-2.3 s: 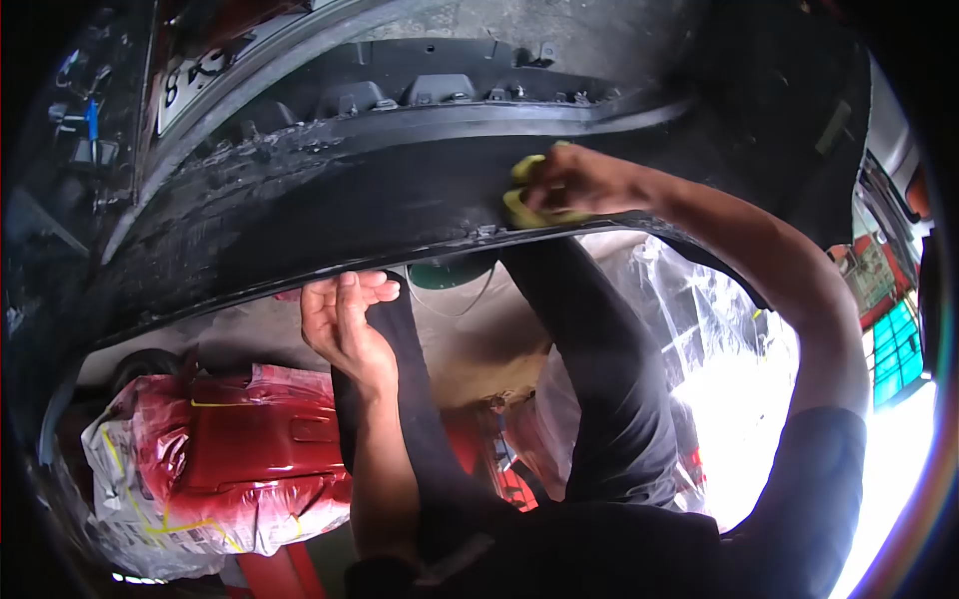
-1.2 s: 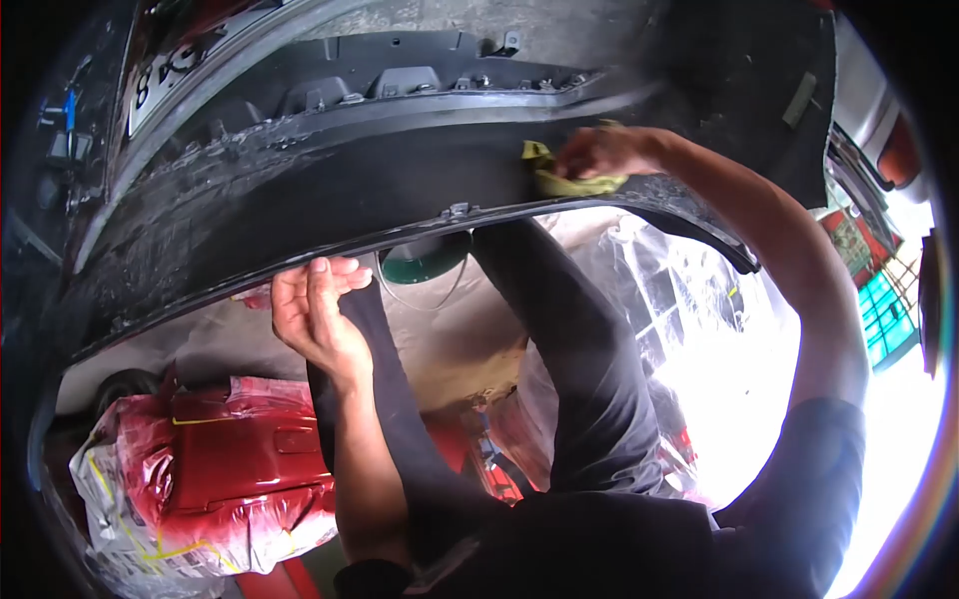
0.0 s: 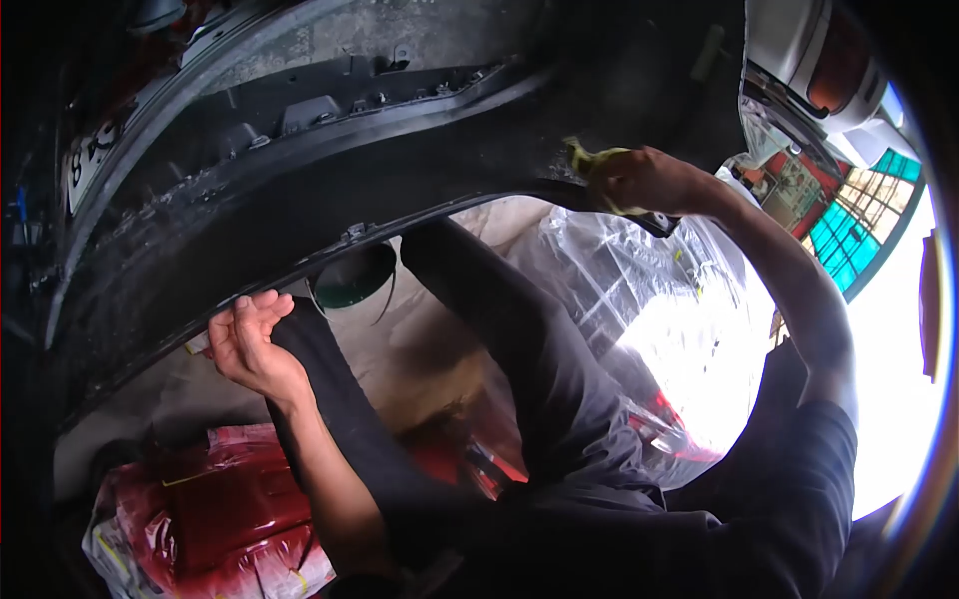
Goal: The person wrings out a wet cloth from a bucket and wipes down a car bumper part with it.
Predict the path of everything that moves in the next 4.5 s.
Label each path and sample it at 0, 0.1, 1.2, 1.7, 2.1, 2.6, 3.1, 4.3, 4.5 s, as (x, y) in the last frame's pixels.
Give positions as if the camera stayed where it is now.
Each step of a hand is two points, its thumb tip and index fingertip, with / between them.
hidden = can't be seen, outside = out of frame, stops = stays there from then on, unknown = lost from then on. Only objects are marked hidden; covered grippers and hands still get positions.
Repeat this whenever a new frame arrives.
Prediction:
yellow-green cloth: (596, 168) (660, 158) (644, 198) (512, 124) (337, 164) (209, 211) (234, 228) (480, 368) (466, 367)
black car bumper: (337, 187) (338, 182) (338, 172) (336, 174) (321, 201) (315, 153) (279, 196) (331, 153) (331, 153)
left hand: (239, 300)/(247, 296) (239, 299)/(248, 294) (241, 299)/(247, 297) (236, 299)/(245, 298) (235, 299)/(246, 300) (236, 302)/(243, 301) (240, 303)/(247, 302) (427, 404)/(434, 352) (462, 411)/(446, 368)
right hand: (623, 195)/(615, 194) (662, 206)/(654, 201) (607, 192)/(592, 180) (493, 161)/(483, 157) (376, 176)/(369, 174) (242, 245)/(228, 245) (272, 267)/(252, 269) (497, 463)/(473, 443) (585, 411)/(583, 401)

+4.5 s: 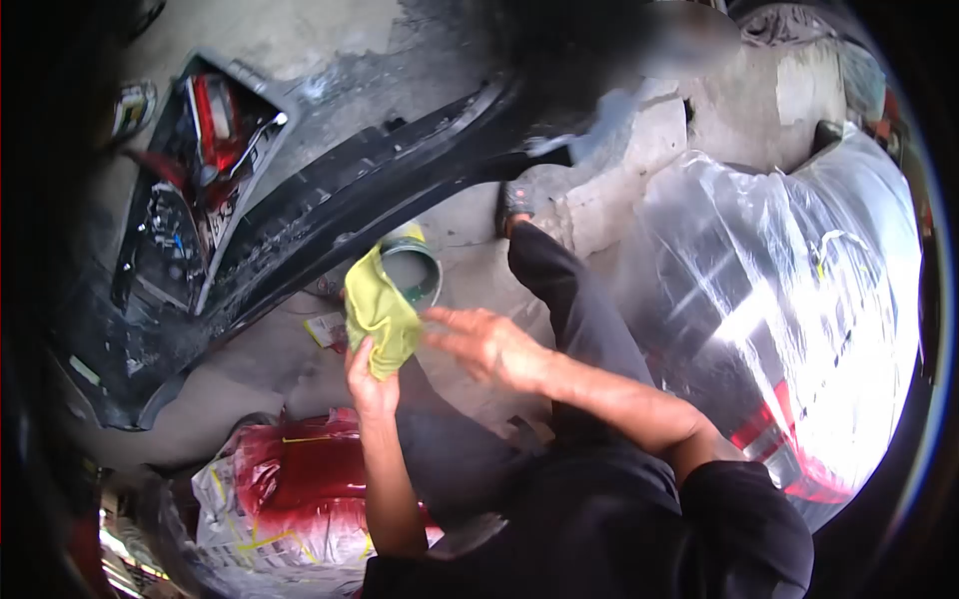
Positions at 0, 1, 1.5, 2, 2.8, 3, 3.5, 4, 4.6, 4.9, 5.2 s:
yellow-green cloth: (381, 311) (558, 73) outside outside outside outside outside outside outside outside outside
black car bumper: (382, 187) (382, 187) (382, 187) (495, 69) (495, 46) (494, 2) outside outside outside stops
left hand: (368, 338)/(370, 312) (553, 92)/(531, 80) outside outside outside outside outside outside outside outside outside
right hand: (465, 356)/(431, 334) (718, 158)/(703, 140) outside outside outside outside outside outside outside stops

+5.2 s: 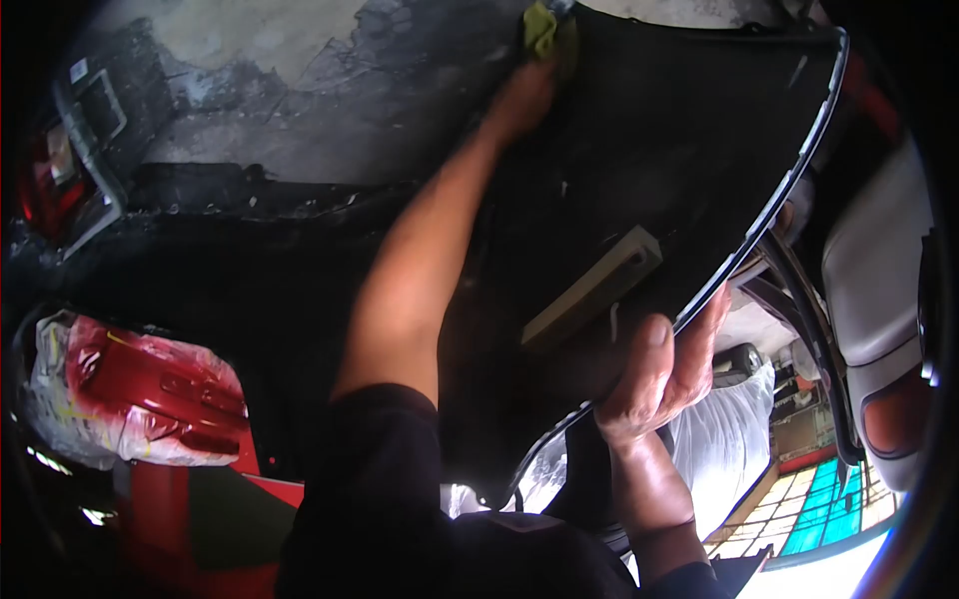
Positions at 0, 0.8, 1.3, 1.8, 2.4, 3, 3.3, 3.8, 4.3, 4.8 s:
yellow-green cloth: (547, 34) (481, 140) (519, 71) (455, 153) (314, 227) (357, 214) (448, 181) (431, 172) (481, 125) (336, 212)
black car bumper: (307, 277) (261, 304) (299, 277) (255, 297) (266, 342) (258, 346) (268, 342) (292, 335) (259, 333) (242, 345)
left hand: (550, 82)/(557, 63) (464, 183)/(486, 156) (502, 111)/(518, 100) (442, 174)/(448, 161) (349, 252)/(339, 237) (370, 245)/(372, 219) (435, 192)/(444, 179) (439, 191)/(440, 189) (489, 148)/(494, 136) (328, 246)/(337, 229)
right hand: (650, 326)/(712, 253) (627, 354)/(679, 301) (666, 325)/(709, 264) (670, 319)/(710, 265) (663, 314)/(710, 254) (664, 314)/(706, 262) (672, 317)/(712, 265) (678, 321)/(708, 267) (627, 349)/(686, 290) (661, 322)/(704, 265)

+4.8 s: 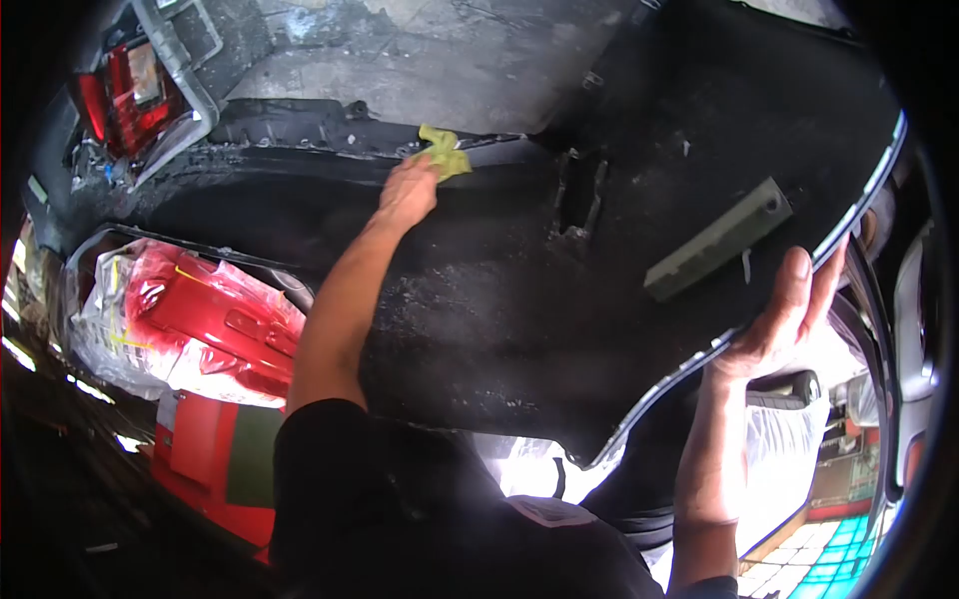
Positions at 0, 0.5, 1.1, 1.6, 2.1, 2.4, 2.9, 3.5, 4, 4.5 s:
yellow-green cloth: (442, 153) (603, 112) (608, 145) (604, 133) (608, 198) (620, 89) (589, 255) (757, 89) (669, 39) (805, 94)
black car bumper: (352, 225) (391, 230) (396, 239) (380, 242) (389, 251) (395, 238) (386, 256) (390, 237) (405, 233) (404, 226)
left hand: (431, 185)/(442, 170) (602, 127)/(613, 111) (609, 171)/(617, 158) (597, 142)/(602, 128) (624, 267)/(632, 227) (657, 114)/(657, 98) (590, 326)/(603, 282) (758, 157)/(784, 149) (684, 80)/(698, 70) (818, 132)/(840, 158)
right hand: (793, 264)/(827, 215) (797, 261)/(823, 215) (803, 247)/(833, 205) (799, 257)/(826, 216) (798, 258)/(818, 218) (783, 276)/(820, 231) (790, 267)/(819, 219) (792, 276)/(822, 247) (812, 259)/(830, 219) (815, 260)/(833, 215)

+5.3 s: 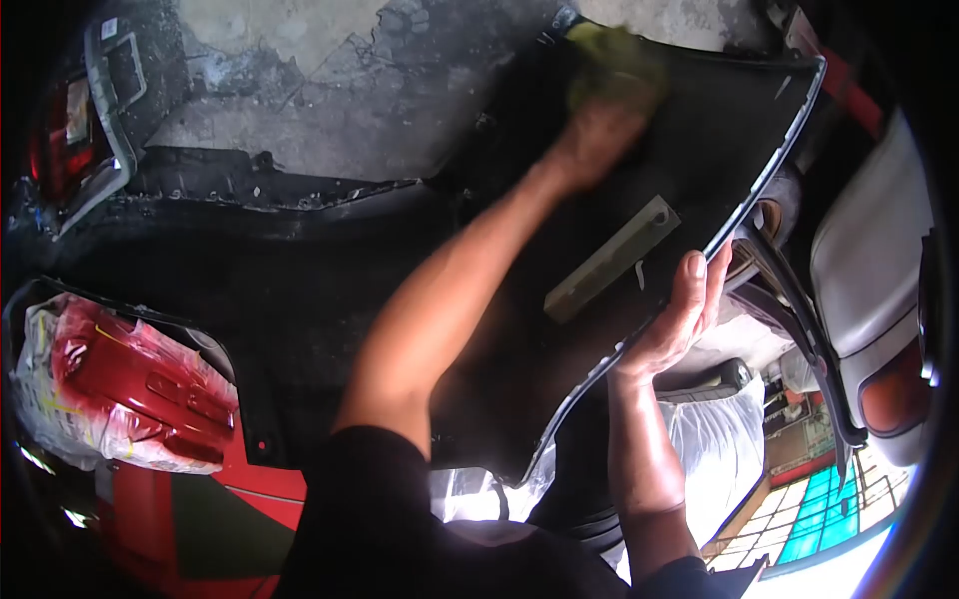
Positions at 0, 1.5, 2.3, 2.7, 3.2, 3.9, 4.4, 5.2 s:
yellow-green cloth: (614, 69) (421, 257) (406, 248) (439, 309) (314, 360) (346, 352) (326, 396) (449, 416)
black car bumper: (315, 285) (297, 321) (310, 330) (276, 339) (296, 352) (292, 341) (279, 343) (276, 340)
left hand: (635, 126)/(641, 98) (426, 332)/(441, 295) (440, 298)/(436, 272) (435, 384)/(447, 348) (330, 415)/(322, 403) (401, 388)/(405, 362) (359, 456)/(364, 443) (495, 442)/(482, 449)
right hand: (701, 257)/(718, 214) (693, 256)/(714, 207) (693, 250)/(718, 202) (690, 252)/(710, 204) (690, 250)/(715, 204) (675, 245)/(698, 206) (666, 247)/(692, 214) (681, 262)/(700, 222)

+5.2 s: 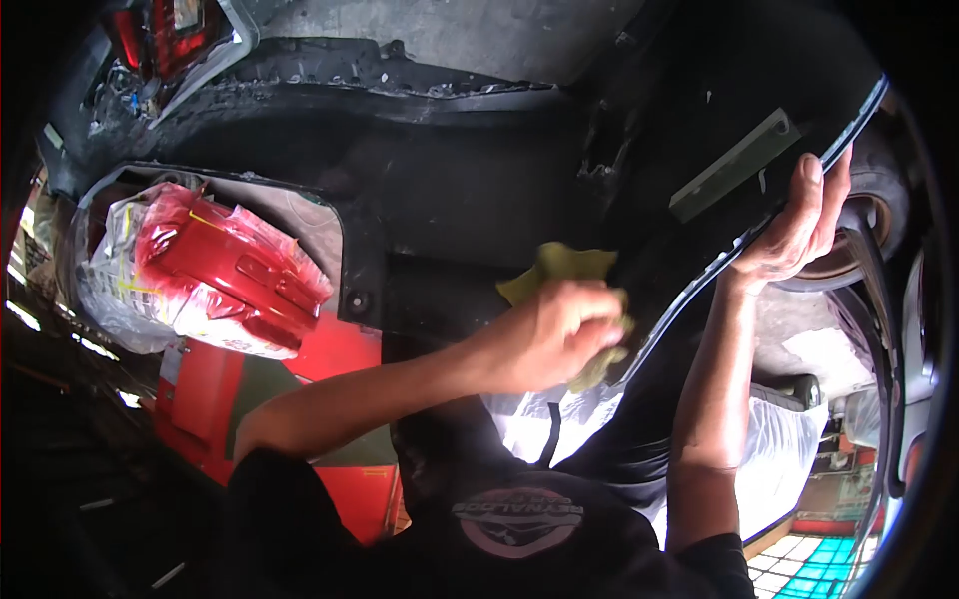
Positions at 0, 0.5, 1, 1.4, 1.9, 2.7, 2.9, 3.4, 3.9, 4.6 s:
yellow-green cloth: (572, 285) (575, 236) (647, 219) (403, 212) (420, 249) (408, 193) (373, 140) (486, 98) (655, 113) outside
black car bumper: (408, 168) (409, 171) (406, 180) (414, 167) (412, 174) (388, 135) (403, 132) (394, 134) (419, 135) (471, 70)
left hand: (614, 323)/(597, 329) (596, 278)/(603, 253) (645, 279)/(660, 245) (421, 255)/(415, 248) (429, 305)/(431, 291) (410, 229)/(411, 214) (376, 165)/(372, 153) (539, 116)/(535, 88) (651, 116)/(668, 94) outside
right hand: (816, 166)/(831, 138) (815, 169)/(831, 146) (819, 180)/(831, 159) (821, 175)/(828, 149) (810, 167)/(829, 148) (819, 165)/(830, 137) (817, 185)/(832, 155) (801, 212)/(831, 169) (805, 184)/(849, 176) (797, 157)/(821, 114)

